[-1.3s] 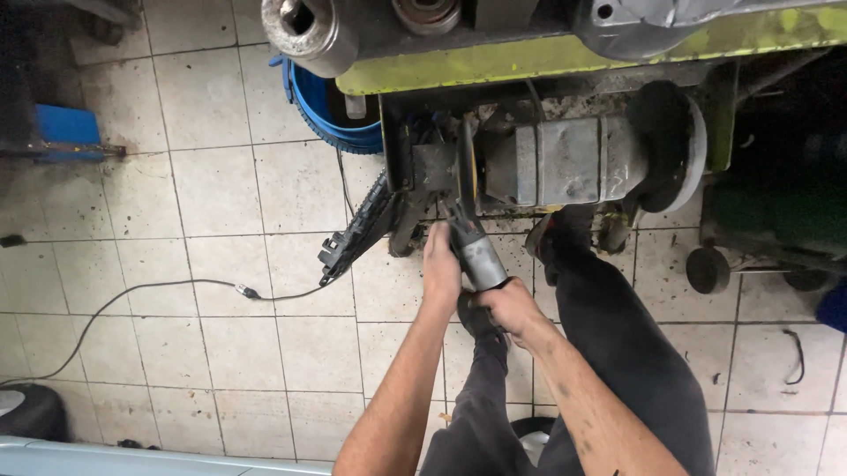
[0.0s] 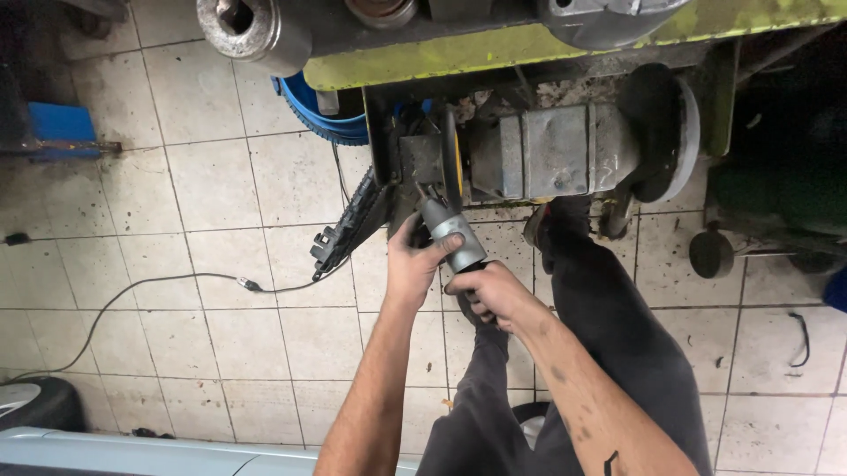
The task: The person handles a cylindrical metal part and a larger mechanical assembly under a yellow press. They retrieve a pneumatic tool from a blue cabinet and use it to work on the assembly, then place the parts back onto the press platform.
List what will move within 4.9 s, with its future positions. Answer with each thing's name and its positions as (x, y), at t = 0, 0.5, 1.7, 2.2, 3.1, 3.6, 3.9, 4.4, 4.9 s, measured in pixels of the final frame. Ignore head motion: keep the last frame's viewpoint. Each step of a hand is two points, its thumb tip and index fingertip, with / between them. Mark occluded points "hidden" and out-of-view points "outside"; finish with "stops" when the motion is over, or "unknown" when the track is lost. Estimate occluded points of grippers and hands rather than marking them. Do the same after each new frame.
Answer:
cylindrical silver metal part with dark ends: (455, 242) (462, 247) (448, 242) (444, 239) (453, 244) (437, 245) (444, 242) (431, 240) (414, 232)
left hand: (461, 240)/(437, 211) (466, 246)/(443, 214) (409, 230)/(424, 215) (398, 215)/(410, 204) (391, 218)/(401, 216) (369, 197)/(393, 201) (369, 194)/(402, 199) (376, 194)/(390, 194) (350, 185)/(365, 182)
right hand: (453, 286)/(461, 290) (453, 291)/(464, 293) (444, 277)/(450, 266) (449, 273)/(469, 247) (502, 234)/(489, 238) (482, 246)/(468, 249) (489, 246)/(476, 251) (483, 234)/(466, 255) (466, 236)/(454, 250)

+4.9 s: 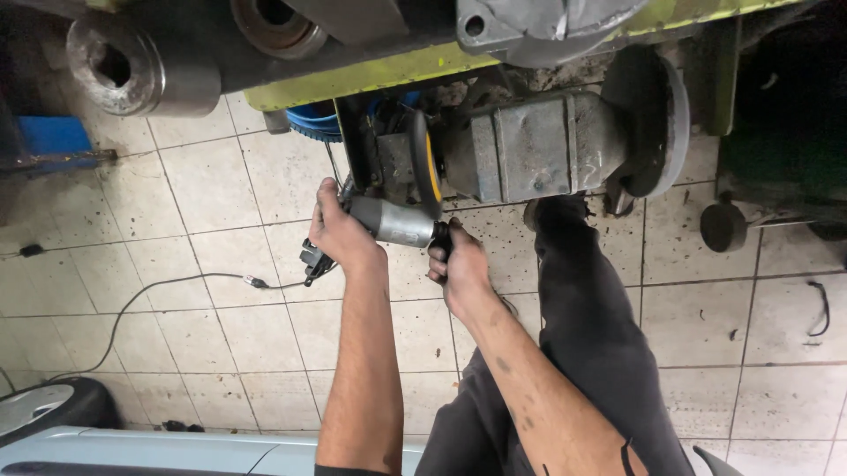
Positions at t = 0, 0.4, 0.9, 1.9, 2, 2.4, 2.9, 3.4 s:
cylindrical silver metal part with dark ends: (400, 225) (425, 230) (442, 227) (406, 227) (409, 232) (428, 234) (427, 229) (407, 227)
left hand: (328, 183)/(344, 178) (342, 187)/(374, 187) (365, 187)/(391, 184) (334, 183)/(360, 189) (333, 184)/(360, 186) (337, 199)/(373, 192) (364, 198)/(381, 205) (338, 197)/(351, 202)
right hand: (456, 223)/(444, 239) (470, 236)/(459, 247) (485, 225)/(473, 233) (458, 219)/(446, 244) (458, 220)/(445, 246) (473, 220)/(463, 245) (475, 211)/(465, 242) (459, 217)/(451, 240)

